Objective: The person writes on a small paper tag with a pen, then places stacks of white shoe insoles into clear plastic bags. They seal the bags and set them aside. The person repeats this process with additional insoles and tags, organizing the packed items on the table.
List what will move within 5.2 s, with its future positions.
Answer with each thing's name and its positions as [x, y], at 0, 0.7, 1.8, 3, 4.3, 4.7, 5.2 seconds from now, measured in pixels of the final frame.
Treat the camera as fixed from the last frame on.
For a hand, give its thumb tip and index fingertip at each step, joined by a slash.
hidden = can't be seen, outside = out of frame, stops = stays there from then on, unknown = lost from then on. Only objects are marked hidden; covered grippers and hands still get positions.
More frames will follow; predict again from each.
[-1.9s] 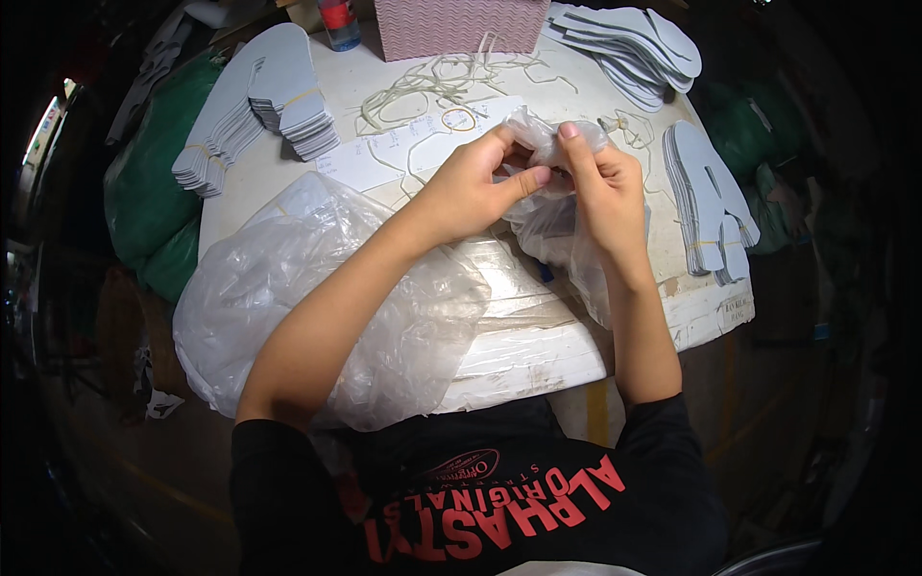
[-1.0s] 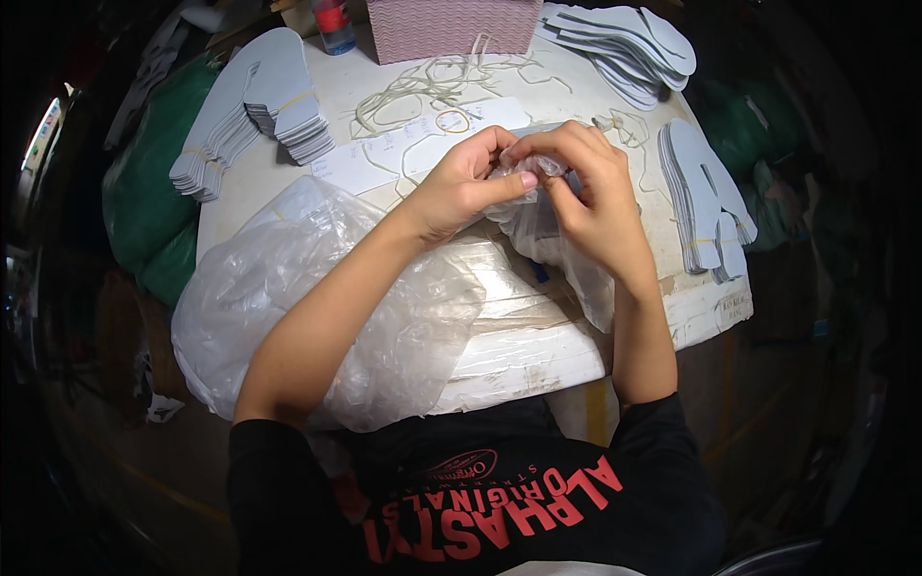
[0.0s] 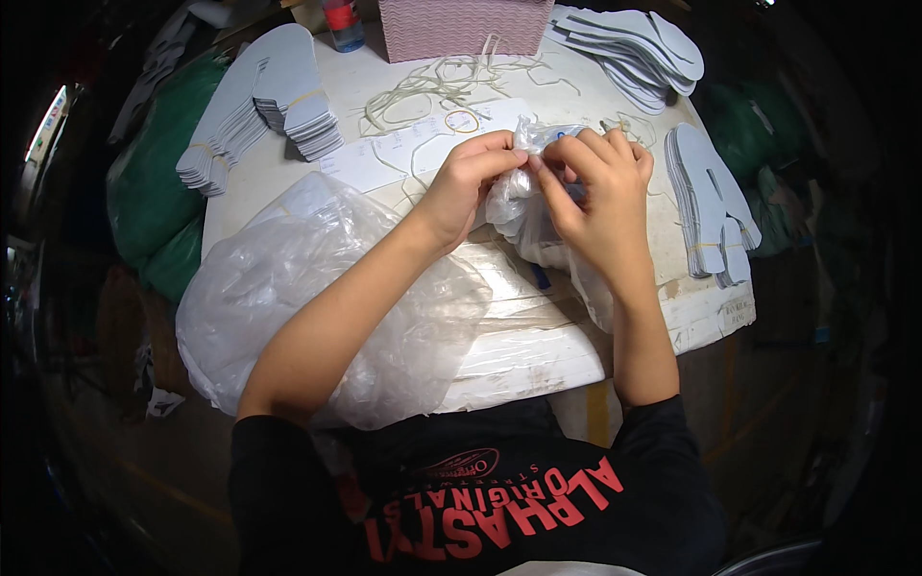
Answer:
small clear plastic bag with blue print: [550, 223] [566, 176] [599, 166] stops
small white paper tag: hidden hidden [467, 188] [458, 189] [315, 100] [311, 95] [311, 77]
left hand: [520, 143]/[538, 153] [504, 132]/[518, 163] [430, 209]/[453, 161] [239, 129]/[242, 120] [295, 91]/[295, 90] [242, 104]/[236, 94] [222, 129]/[195, 122]
right hand: [537, 166]/[548, 170] [512, 229]/[526, 226] [568, 152]/[591, 91] [470, 217]/[497, 197] [319, 128]/[361, 112] [288, 117]/[348, 91] [307, 61]/[332, 81]

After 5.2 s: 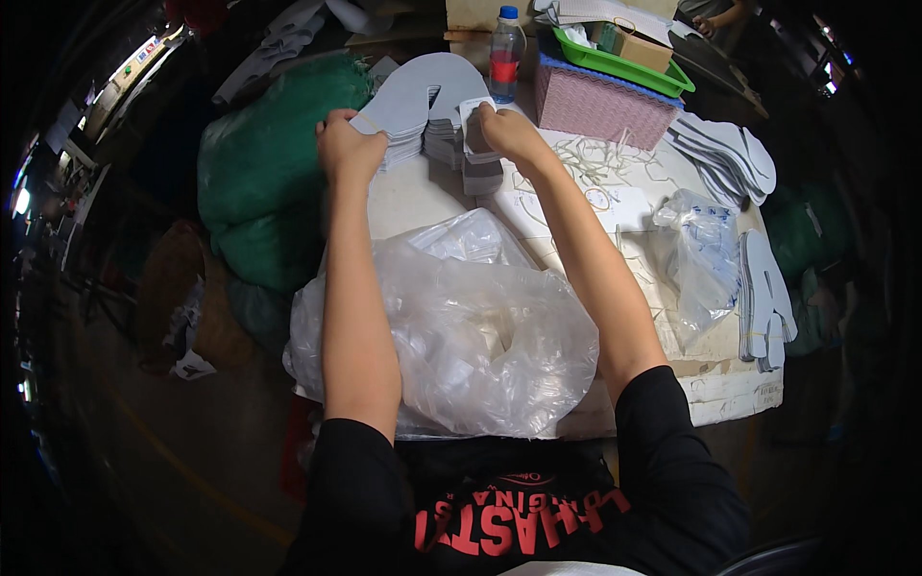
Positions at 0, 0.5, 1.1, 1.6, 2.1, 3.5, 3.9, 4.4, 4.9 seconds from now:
small white paper tag: [474, 118] [577, 111] [702, 319] [694, 334] [687, 349] stops
banded stack of white U-shaped insoles: [429, 86] [504, 126] [641, 276] [622, 273] stops
banded stack of white U-shaped insoles: [441, 144] [441, 144] [441, 144] [441, 144] [424, 121] [583, 141] [582, 275] [394, 242] [284, 376]
large clear plastic bag: [447, 328] [447, 328] [447, 328] [447, 328] [447, 328] [447, 328] [412, 348] [378, 367] [412, 373]
left hand: [378, 134]/[349, 116] [447, 92]/[438, 72] [610, 295]/[605, 280] [342, 138]/[335, 147] [375, 158]/[362, 153] [232, 155]/[244, 151] [320, 366]/[313, 350] [265, 420]/[246, 310] [259, 346]/[257, 288]
right hand: [477, 103]/[485, 127] [587, 88]/[566, 97] [712, 299]/[697, 285] [612, 204]/[602, 194] [466, 157]/[490, 158] [660, 141]/[614, 144] [701, 279]/[618, 263] [430, 290]/[445, 165] [474, 353]/[409, 273]

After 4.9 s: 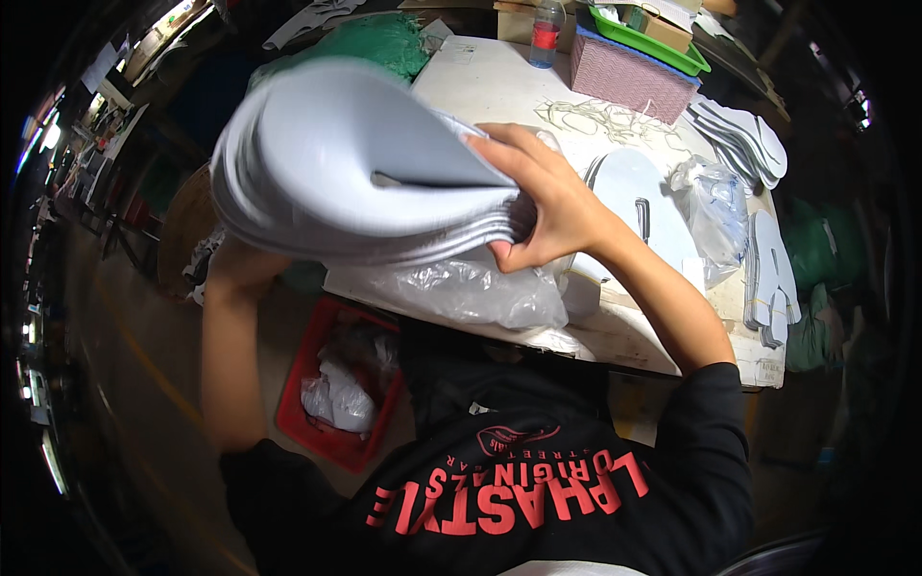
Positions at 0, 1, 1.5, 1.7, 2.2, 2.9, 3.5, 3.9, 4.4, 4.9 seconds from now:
banded stack of white U-shaped insoles: [360, 170] [446, 182] [399, 199] [409, 207] [423, 221] [444, 201] [435, 215] [419, 220] [412, 222] [412, 222]
large clear plastic bag: [439, 276] [426, 266] [413, 224] [412, 211] [422, 217] [440, 220] [431, 221] [420, 213] [450, 215] [443, 217]
left hand: [308, 216]/[314, 171] [291, 276]/[304, 179] [266, 244]/[265, 153] [413, 305]/[429, 271] [411, 330]/[417, 319] [439, 271]/[434, 250] [355, 297]/[340, 311] [313, 209]/[296, 179] [297, 120]/[313, 50] [306, 103]/[345, 40]
right hand: [505, 236]/[464, 139] [561, 248]/[513, 158] [463, 230]/[417, 152] [419, 191]/[419, 138] [543, 300]/[515, 262] [584, 333]/[572, 323] [488, 282]/[474, 230] [464, 312]/[432, 255] [694, 256]/[707, 253] [677, 256]/[675, 265]

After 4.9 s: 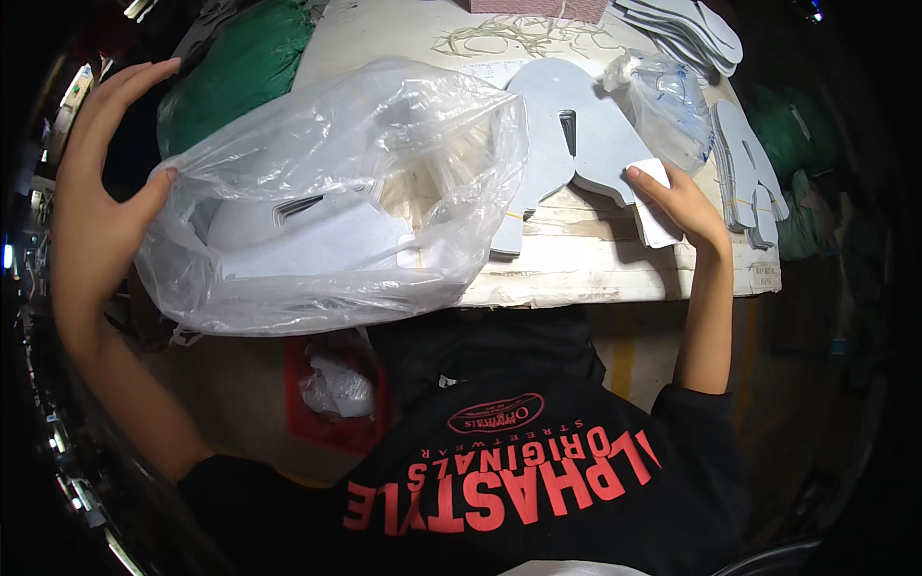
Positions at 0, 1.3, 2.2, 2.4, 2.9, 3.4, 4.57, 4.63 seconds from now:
small white paper tag: [653, 202] hidden hidden hidden hidden [365, 111] [346, 80] [346, 80]
banded stack of white U-shaped insoles: [565, 127] [574, 147] [606, 106] [399, 113] [322, 197] [330, 209] [311, 198] [309, 199]
large clear plastic bag: [334, 199] [343, 205] [324, 197] [291, 216] [303, 233] [273, 237] [313, 227] [312, 226]
left hand: [146, 155]/[157, 76] [586, 210]/[546, 150] [228, 211]/[212, 153] [214, 222]/[198, 131] [179, 267]/[166, 180] [276, 287]/[251, 177] [323, 304]/[314, 199] [328, 301]/[314, 199]
right hand: [630, 166]/[632, 175] [591, 219]/[630, 170] [661, 180]/[638, 105] [471, 158]/[444, 39] [431, 177]/[336, 103] [262, 135]/[278, 118] [499, 264]/[497, 260] [499, 268]/[497, 265]

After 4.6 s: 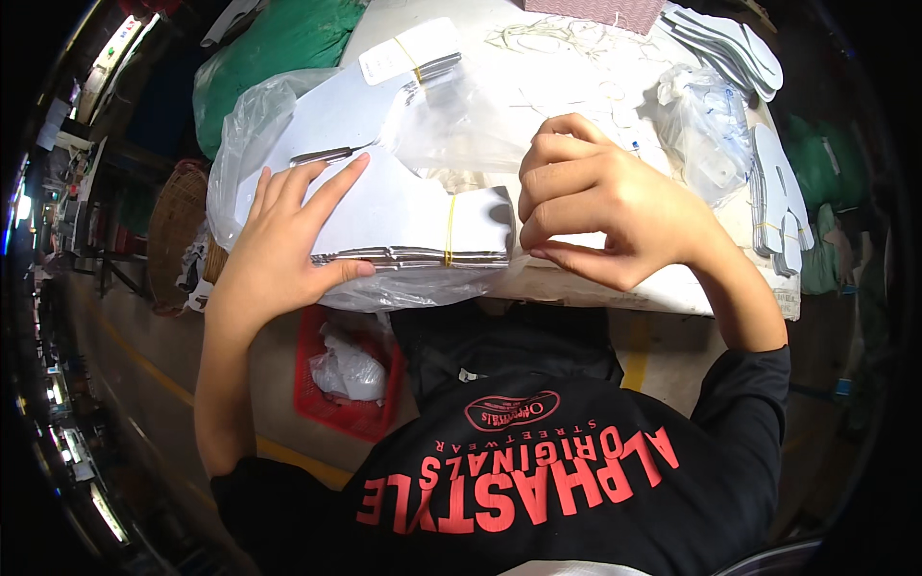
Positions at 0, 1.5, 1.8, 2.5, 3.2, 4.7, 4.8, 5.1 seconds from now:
small white paper tag: [408, 50] [419, 43] [321, 26] [427, 48] stops
banded stack of white U-shaped insoles: [353, 166] [347, 164] [339, 163] [355, 157] [306, 199] [384, 167] stops
large clear plastic bag: [367, 184] [385, 196] [392, 170] [387, 124] [356, 138] [399, 172] stops
left hand: [363, 268]/[363, 164] [424, 77]/[412, 16] [356, 53]/outside [316, 137]/[325, 75] [55, 226]/[45, 195] [277, 97]/[313, 86] [262, 97]/[303, 81] [339, 122]/[357, 79]
right hand: [547, 250]/[548, 247] [449, 165]/[452, 160] [496, 90]/[479, 42] [527, 20]/outside outside [431, 15]/[419, 36] [397, 37]/[384, 59] [342, 181]/[340, 170]

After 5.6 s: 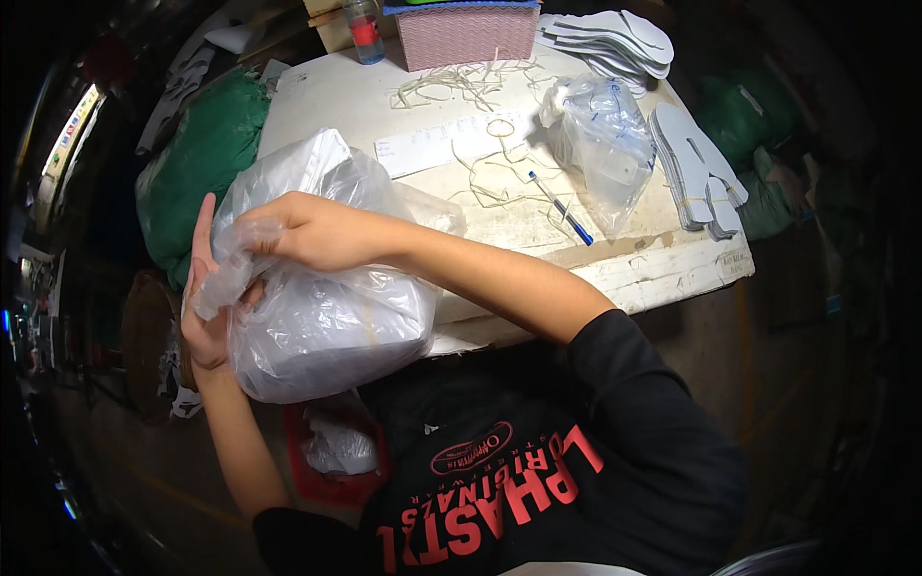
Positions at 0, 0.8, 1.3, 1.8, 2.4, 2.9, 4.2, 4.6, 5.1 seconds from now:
banded stack of white U-shaped insoles: [310, 274] [310, 274] [310, 274] [310, 274] [310, 274] [310, 274] [310, 274] [310, 274] [280, 296]
large clear plastic bag: [324, 271] [320, 265] [319, 260] [297, 270] [328, 262] [328, 260] [310, 265] [309, 265] [290, 298]
left hand: [211, 264]/[210, 190] [193, 247]/[215, 205] [208, 178]/[216, 183] [211, 173]/[223, 182] [210, 262]/[224, 271] [296, 299]/[222, 228] [265, 255]/[261, 240] [252, 218]/[272, 219] [302, 227]/[288, 238]
right hand: [247, 234]/[238, 254] [237, 262]/[219, 253] [295, 316]/[283, 298] [338, 345]/[332, 331] [265, 296]/[244, 256] [274, 291]/[267, 282] [279, 272]/[279, 249] [280, 261]/[288, 249] [414, 212]/[430, 241]

